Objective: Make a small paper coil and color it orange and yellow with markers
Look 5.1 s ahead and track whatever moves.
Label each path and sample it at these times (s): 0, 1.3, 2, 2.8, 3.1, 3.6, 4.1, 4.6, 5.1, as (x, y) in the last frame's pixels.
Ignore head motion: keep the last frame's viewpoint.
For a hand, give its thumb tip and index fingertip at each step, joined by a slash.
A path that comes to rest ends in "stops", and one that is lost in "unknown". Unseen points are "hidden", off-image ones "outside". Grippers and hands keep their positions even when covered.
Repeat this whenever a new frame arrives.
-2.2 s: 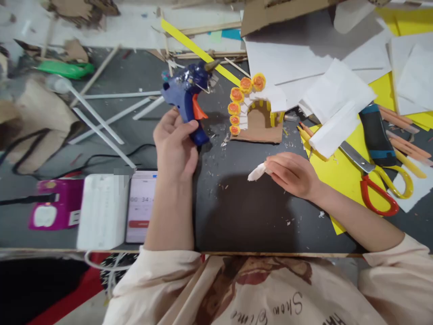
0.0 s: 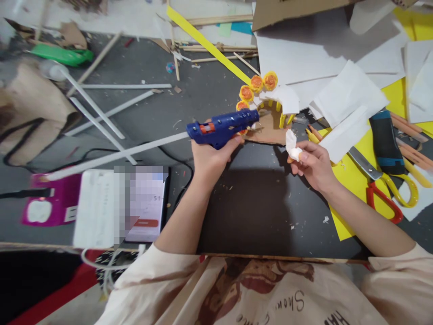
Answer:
blue hot glue gun: (220, 127) (202, 106) stops
small white paper coil: (292, 146) (283, 150) (277, 157) (278, 171) (278, 173) (278, 173) (277, 165) (279, 162) (280, 163)
left hand: (240, 137)/(229, 139) (278, 159)/(287, 153) (269, 155)/(272, 150) (279, 173)/(273, 166) (279, 173)/(280, 171) (280, 172)/(275, 172) (279, 163)/(270, 163) (275, 163)/(274, 164) (272, 162)/(274, 165)
right hand: (294, 153)/(293, 152) (286, 158)/(281, 155) (279, 165)/(280, 164) (281, 173)/(279, 174) (280, 175)/(279, 176) (279, 176)/(278, 177) (277, 169)/(281, 170) (279, 165)/(279, 165) (274, 172)/(279, 166)

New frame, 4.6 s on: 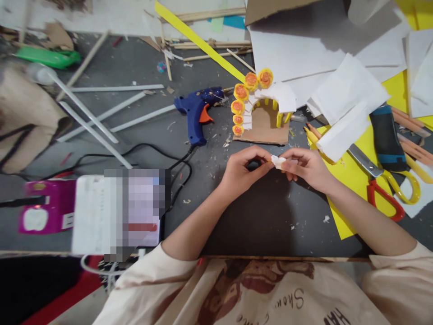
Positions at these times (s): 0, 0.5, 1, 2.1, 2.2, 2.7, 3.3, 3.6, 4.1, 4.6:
left hand: (273, 164)/(272, 164) (270, 162)/(272, 165) (271, 163)/(276, 165) (270, 161)/(273, 164) (269, 160)/(273, 163) (267, 161)/(271, 166) (268, 163)/(273, 167) (261, 154)/(266, 151) (257, 162)/(266, 149) (266, 162)/(272, 163)
right hand: (277, 166)/(277, 165) (272, 173)/(277, 166) (272, 171)/(277, 164) (274, 167)/(272, 158) (275, 167)/(271, 157) (274, 167)/(278, 167) (277, 166)/(276, 167) (275, 165)/(277, 168) (276, 163)/(278, 167) (276, 161)/(277, 164)

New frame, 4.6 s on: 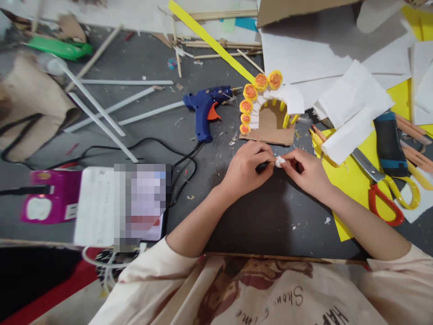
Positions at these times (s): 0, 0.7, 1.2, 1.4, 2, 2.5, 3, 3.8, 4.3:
left hand: (271, 162)/(276, 163) (276, 161)/(277, 161) (278, 167)/(277, 168) (278, 167)/(278, 169) (275, 163)/(278, 163) (271, 157)/(275, 154) (282, 173)/(291, 163) (281, 171)/(290, 161) (277, 164)/(286, 164)
right hand: (281, 162)/(282, 165) (280, 162)/(279, 163) (281, 163)/(281, 166) (281, 163)/(281, 167) (280, 166)/(281, 170) (278, 172)/(269, 165) (276, 175)/(268, 169) (275, 175)/(269, 172) (277, 175)/(270, 174)

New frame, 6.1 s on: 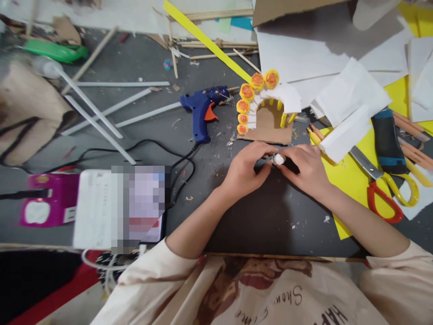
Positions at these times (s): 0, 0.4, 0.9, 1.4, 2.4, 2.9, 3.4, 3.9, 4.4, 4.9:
orange marker: (317, 134) (317, 134) (317, 134) (317, 134) (315, 130) (319, 141) (304, 162) (316, 153) (312, 162) (313, 166)
folded white tissue strip: (346, 134) (346, 134) (346, 134) (346, 134) (375, 113) (365, 116) (349, 124) stops
right hand: (279, 163)/(276, 155) (278, 162)/(276, 154) (281, 162)/(271, 150) (279, 161)/(272, 150) (320, 134)/(317, 131) (315, 139)/(318, 142) (300, 155)/(283, 148) (306, 146)/(301, 150) (285, 159)/(287, 157) (282, 165)/(291, 166)

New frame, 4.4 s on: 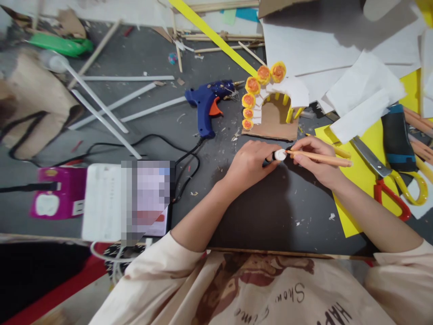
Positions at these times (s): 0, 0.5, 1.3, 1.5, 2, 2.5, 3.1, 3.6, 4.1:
right hand: (291, 155)/(292, 153) (287, 161)/(296, 162) (287, 162)/(292, 163) (287, 161)/(292, 162) (287, 161)/(294, 162) (287, 161)/(295, 162) (288, 161)/(295, 162) (287, 160)/(294, 161) (285, 162)/(289, 162)

